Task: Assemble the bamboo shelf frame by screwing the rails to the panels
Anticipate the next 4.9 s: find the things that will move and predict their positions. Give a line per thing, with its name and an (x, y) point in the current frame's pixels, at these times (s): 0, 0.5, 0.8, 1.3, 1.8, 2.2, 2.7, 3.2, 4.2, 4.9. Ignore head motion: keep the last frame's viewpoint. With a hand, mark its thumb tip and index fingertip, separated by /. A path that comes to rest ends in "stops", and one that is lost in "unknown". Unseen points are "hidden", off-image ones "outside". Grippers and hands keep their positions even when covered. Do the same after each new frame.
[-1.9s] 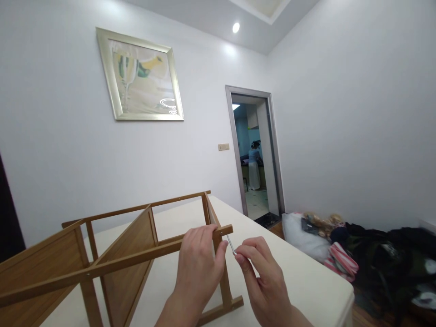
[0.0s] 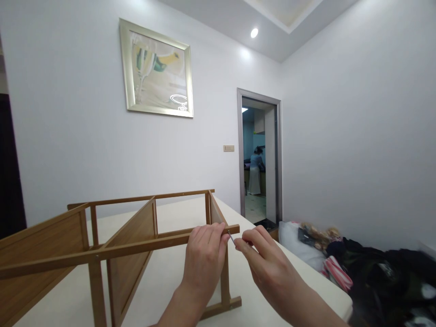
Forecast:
right hand: (247, 247)/(234, 252) (245, 254)/(229, 250) (245, 252)/(230, 249) (238, 250)/(229, 245) (237, 253)/(229, 247) (235, 237)/(233, 238) (240, 249)/(238, 248) (235, 245)/(234, 242) (232, 249)/(227, 249) (232, 240)/(230, 237)

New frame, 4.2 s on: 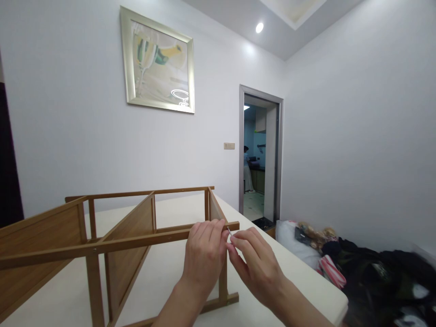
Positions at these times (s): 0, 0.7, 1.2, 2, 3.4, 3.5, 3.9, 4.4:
small silver hex key: (231, 234) (229, 232) (228, 234) (237, 256) (242, 236) (243, 235) (234, 218) (228, 215)
left hand: (223, 230)/(227, 223) (222, 230)/(226, 223) (224, 230)/(225, 223) (223, 228)/(227, 214) (217, 261)/(213, 250) (223, 242)/(216, 236) (232, 221)/(229, 219) (234, 222)/(230, 221)
right hand: (233, 246)/(227, 246) (233, 237)/(231, 235) (233, 244)/(228, 240) (239, 259)/(238, 261) unknown

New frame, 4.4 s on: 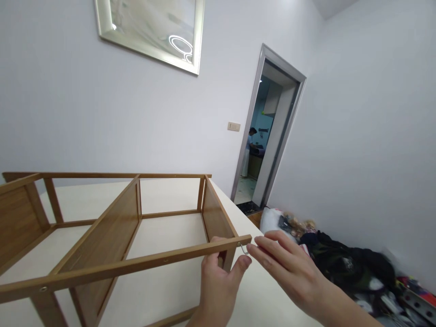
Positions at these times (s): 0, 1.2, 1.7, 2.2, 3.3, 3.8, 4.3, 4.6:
small silver hex key: (245, 252) (242, 233) (241, 232) (241, 233) (226, 290) (226, 290) stops
left hand: (247, 252)/(238, 241) (242, 230)/(234, 230) (240, 230)/(233, 231) (240, 234)/(233, 229) (218, 291)/(215, 286) stops
right hand: (268, 261)/(246, 249) (255, 232)/(240, 227) (258, 236)/(244, 227) (255, 232)/(240, 229) (239, 292)/(231, 297) (237, 287)/(228, 291) (234, 289)/(227, 292) (230, 290)/(226, 298)

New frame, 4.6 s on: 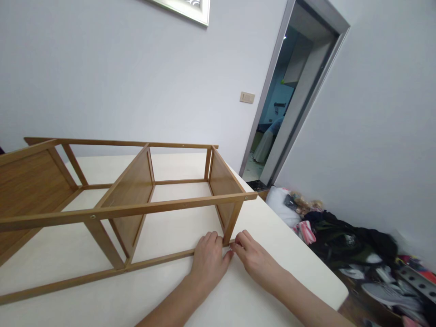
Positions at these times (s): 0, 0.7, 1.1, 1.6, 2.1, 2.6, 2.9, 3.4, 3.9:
small silver hex key: (230, 247) (231, 248) (230, 248) (232, 248) (233, 247) (252, 237) (236, 233) (180, 220) (161, 209)
left hand: (226, 247)/(223, 246) (227, 246)/(223, 246) (227, 246)/(223, 247) (226, 246)/(223, 246) (225, 245)/(226, 243) (244, 243)/(244, 233) (239, 250)/(240, 243) (166, 219)/(154, 211) (162, 210)/(155, 196)
right hand: (237, 249)/(234, 255) (235, 245)/(234, 247) (233, 244)/(234, 246) (235, 242)/(241, 244) (236, 240)/(241, 242) (256, 235)/(254, 233) unknown

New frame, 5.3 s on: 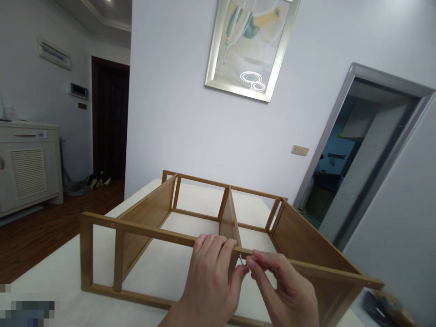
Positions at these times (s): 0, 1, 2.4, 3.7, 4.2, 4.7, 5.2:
right hand: (252, 266)/(254, 257) (251, 269)/(252, 267) (254, 256)/(263, 264) (255, 255)/(259, 256) (256, 255)/(263, 274) (254, 256)/(260, 275) (260, 263)/(258, 267)

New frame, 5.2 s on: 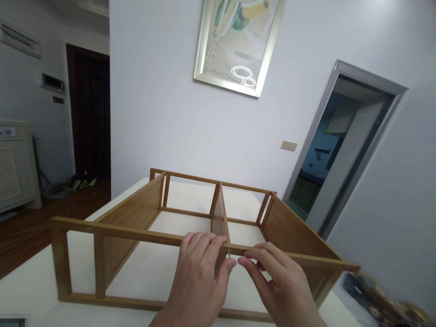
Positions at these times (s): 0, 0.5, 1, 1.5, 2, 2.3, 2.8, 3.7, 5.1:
small silver hex key: (234, 259) (232, 258) (230, 262) (222, 312) (208, 315) (207, 310) (209, 308) (210, 303) (212, 305)
left hand: (227, 254)/(228, 243) (225, 253)/(229, 242) (220, 254)/(228, 238) (198, 322)/(206, 305) (200, 309)/(204, 307) (200, 294)/(205, 295) (203, 306)/(207, 293) (205, 303)/(207, 295) (209, 305)/(206, 297)
right hand: (247, 258)/(245, 262) (244, 263)/(243, 276) (246, 267)/(232, 265) (239, 316)/(224, 310) (223, 318)/(214, 317) (220, 311)/(212, 311) (221, 309)/(213, 311) (220, 306)/(211, 305) (223, 308)/(221, 315)

